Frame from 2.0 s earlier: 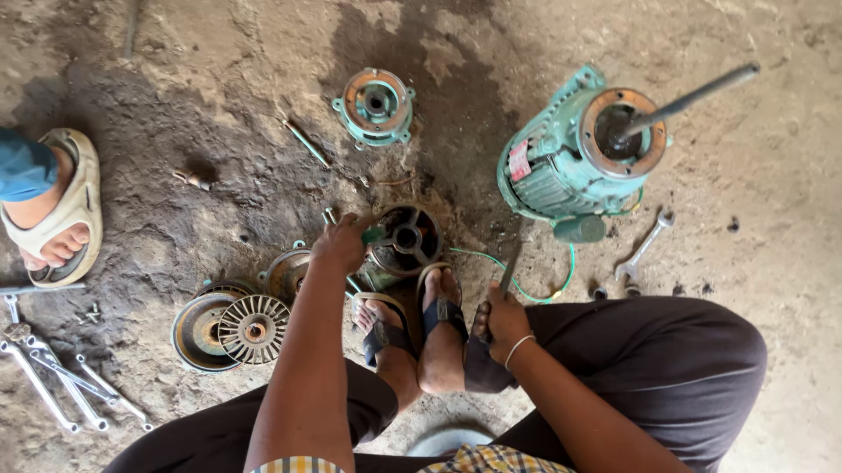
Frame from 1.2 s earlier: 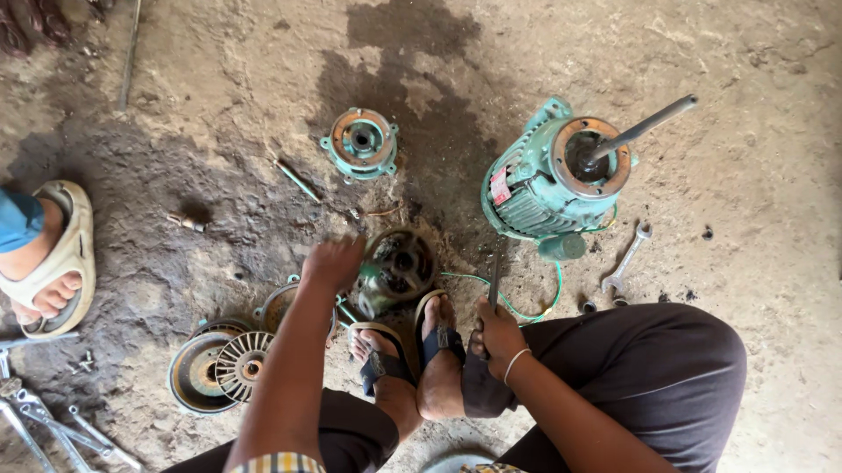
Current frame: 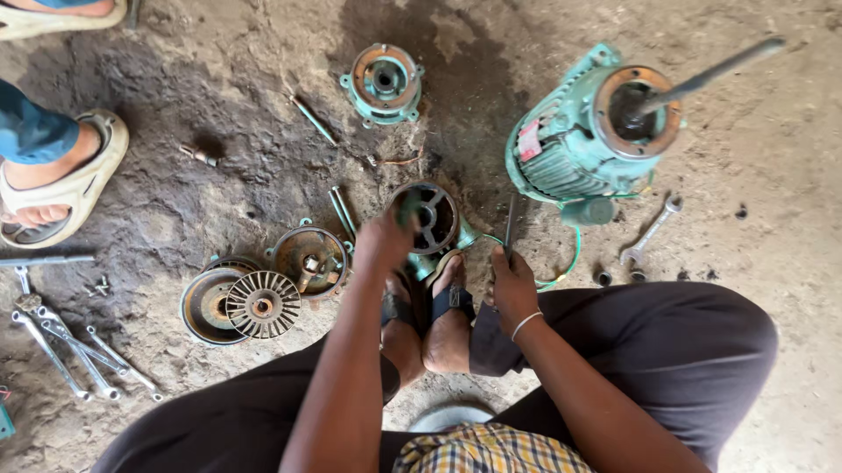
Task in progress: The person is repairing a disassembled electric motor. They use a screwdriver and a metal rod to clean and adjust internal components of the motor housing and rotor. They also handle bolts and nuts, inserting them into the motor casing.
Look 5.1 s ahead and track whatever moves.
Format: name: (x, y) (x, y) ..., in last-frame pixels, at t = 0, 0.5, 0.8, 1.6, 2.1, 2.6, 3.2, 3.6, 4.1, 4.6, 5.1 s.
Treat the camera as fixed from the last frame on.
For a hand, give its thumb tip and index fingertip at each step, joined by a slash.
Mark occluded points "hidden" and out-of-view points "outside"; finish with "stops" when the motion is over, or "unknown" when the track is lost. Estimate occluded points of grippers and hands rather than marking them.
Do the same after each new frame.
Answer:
green-handled screwdriver: (405, 214) (437, 146) (444, 156) (442, 155) (437, 140) (444, 152) (449, 160) (446, 152) (442, 158) (430, 145) (429, 142)
flat metal file: (509, 234) (480, 138) (484, 115) (477, 125) (479, 108) (479, 118) (470, 142) (465, 137) (486, 107) (480, 115) (477, 75)
left hand: (410, 219)/(398, 222) (452, 144)/(437, 144) (457, 157)/(446, 167) (453, 160)/(445, 178) (448, 145)/(442, 162) (455, 155)/(447, 169) (456, 168)/(442, 179) (453, 160)/(446, 168) (456, 158)/(443, 149) (445, 148)/(434, 163) (442, 147)/(434, 162)
right hand: (498, 248)/(492, 262) (483, 160)/(495, 162) (487, 134)/(499, 133) (489, 151)/(489, 121) (489, 141)/(493, 107) (485, 145)/(489, 110) (475, 170)/(477, 137) (473, 159)/(473, 127) (487, 141)/(499, 108) (481, 141)/(491, 105) (477, 112)/(490, 69)

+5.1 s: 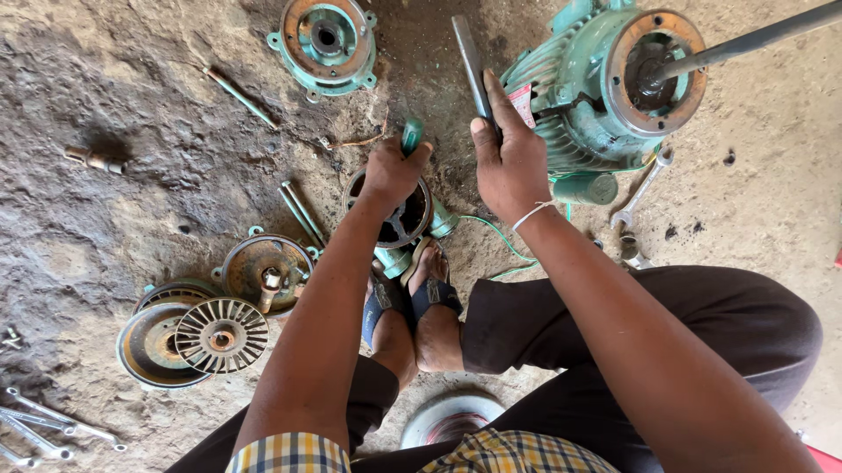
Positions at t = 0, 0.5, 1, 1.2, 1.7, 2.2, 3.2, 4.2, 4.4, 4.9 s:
green-handled screwdriver: (409, 142) (410, 143) (404, 141) (395, 158) (438, 133) (7, 10) (397, 152) (407, 154) (411, 158) (388, 148)
flat metal file: (474, 75) (435, 129) (453, 109) (471, 92) (544, 27) hidden (414, 84) (404, 69) (410, 121) (419, 68)
left hand: (425, 148)/(416, 165) (422, 147)/(416, 158) (420, 149)/(411, 166) (410, 167)/(404, 183) (458, 135)/(439, 133) (155, 89)/outside (418, 144)/(415, 167) (426, 145)/(424, 156) (428, 149)/(419, 144) (404, 145)/(391, 135)
right hand: (474, 123)/(491, 68) (448, 158)/(438, 121) (458, 141)/(465, 85) (477, 155)/(494, 113) unknown

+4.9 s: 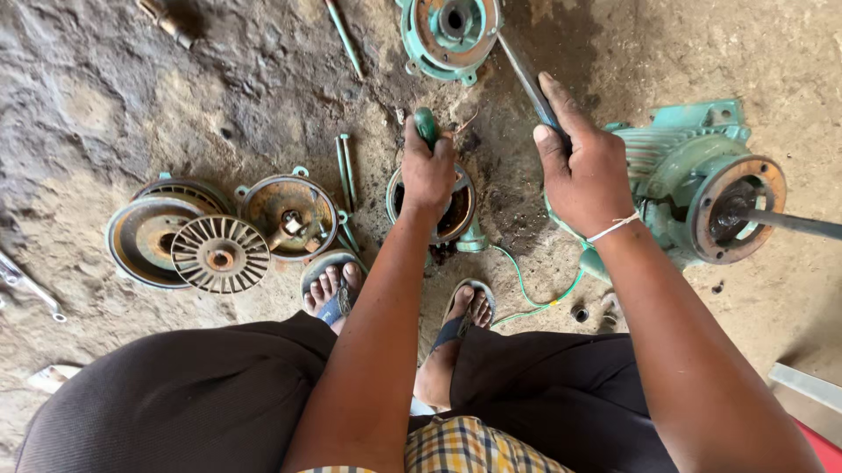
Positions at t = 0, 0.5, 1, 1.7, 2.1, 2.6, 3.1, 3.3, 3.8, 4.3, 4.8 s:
green-handled screwdriver: (428, 134) (394, 161) (400, 169) (384, 168) (392, 163) (406, 148) (408, 145) (407, 148) (417, 145) (416, 142) (408, 178)
flat metal file: (530, 87) (475, 91) (385, 139) (358, 153) (306, 118) (328, 84) (346, 53) (321, 45) (317, 52) (400, 61) (401, 93)
left hand: (446, 139)/(435, 123) (405, 152)/(374, 141) (408, 155)/(393, 144) (402, 147)/(392, 138) (412, 152)/(394, 139) (420, 141)/(407, 135) (420, 139)/(404, 132) (423, 139)/(407, 133) (433, 146)/(419, 136) (433, 140)/(399, 131) (416, 165)/(392, 167)
right hand: (537, 126)/(544, 70) (494, 134)/(487, 80) (425, 146)/(388, 125) (363, 146)/(330, 126) (366, 152)/(319, 109) (394, 114)/(339, 64) (402, 82)/(363, 31) (384, 74)/(337, 23) (370, 95)/(330, 42) (433, 103)/(406, 43) (434, 129)/(403, 71)

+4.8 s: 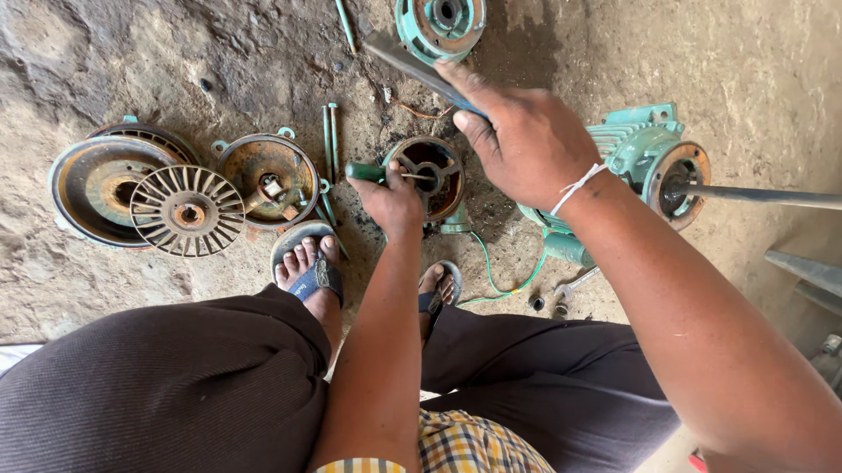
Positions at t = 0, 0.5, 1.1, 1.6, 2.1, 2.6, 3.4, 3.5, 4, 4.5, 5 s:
green-handled screwdriver: (382, 173) (367, 185) (366, 186) (372, 173) (433, 104) (422, 134) (404, 178) (356, 160) (372, 181) (368, 176) (365, 175)
flat metal file: (428, 78) (359, 165) (356, 174) (376, 189) (814, 205) (765, 175) (620, 198) (610, 207) (567, 191) (412, 187) (438, 83)
left hand: (391, 161)/(365, 161) (384, 166)/(361, 161) (387, 169)/(367, 168) (395, 164)/(385, 159) (432, 119)/(431, 97) (383, 239)/(392, 216) (418, 186)/(393, 154) (373, 166)/(355, 138) (381, 190)/(363, 163) (375, 187)/(374, 174) (370, 190)/(369, 176)
right hand: (453, 117)/(435, 56) (385, 157)/(351, 157) (379, 173)/(334, 155) (399, 189)/(364, 165) (761, 274)/(775, 208) (722, 249)/(735, 187) (607, 248)/(600, 218) (598, 256)/(594, 225) (558, 236)/(562, 205) (446, 219)/(427, 172) (450, 184)/(473, 111)

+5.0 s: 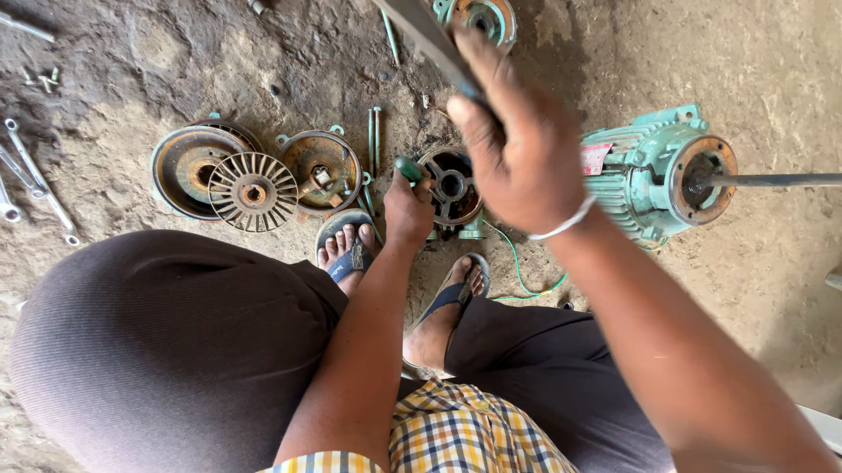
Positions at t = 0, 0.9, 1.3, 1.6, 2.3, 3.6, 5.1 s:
flat metal file: (434, 42) (400, 89) (399, 120) (412, 179) (540, 167) (458, 166) (413, 145)
left hand: (418, 187)/(418, 175) (416, 184)/(413, 177) (419, 183)/(410, 176) (424, 187)/(413, 173) (421, 165)/(415, 155) (437, 178)/(431, 156) (415, 174)/(409, 166)
right hand: (450, 119)/(455, 56) (442, 144)/(436, 90) (434, 161)/(415, 114) (429, 178)/(401, 148) (545, 210)/(559, 170) (472, 194)/(471, 154) (427, 153)/(412, 123)

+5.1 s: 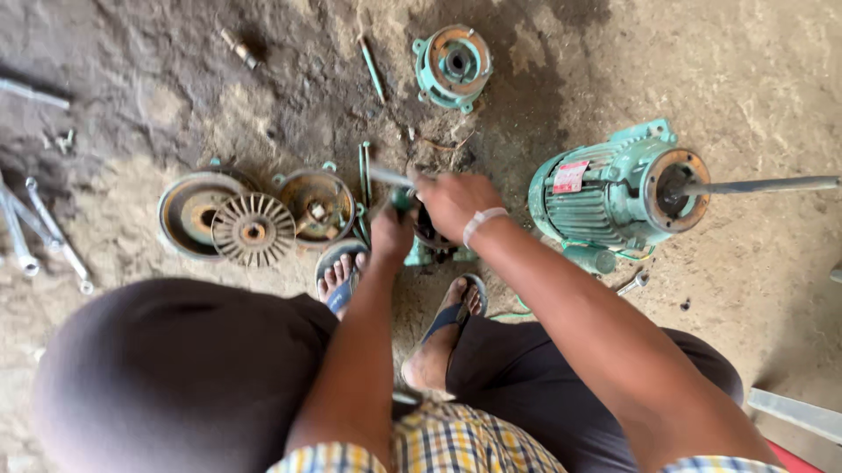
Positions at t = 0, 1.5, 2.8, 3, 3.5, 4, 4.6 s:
green-handled screwdriver: (401, 201) (465, 179) (471, 177) (471, 160) (458, 191) (528, 121) (427, 126)
flat metal file: (397, 179) (572, 184) (509, 180) (539, 147) (537, 169) (547, 175) (544, 183)
left hand: (409, 204)/(403, 196) (470, 191)/(468, 161) (485, 185)/(480, 159) (479, 172)/(474, 148) (462, 207)/(450, 186) (516, 122)/(515, 51) (434, 139)/(431, 95)
right hand: (410, 185)/(395, 159) (571, 219)/(575, 199) (515, 210)/(519, 179) (541, 189)/(554, 163) (533, 192)/(543, 176) (541, 197)/(554, 176) (539, 213)/(553, 193)

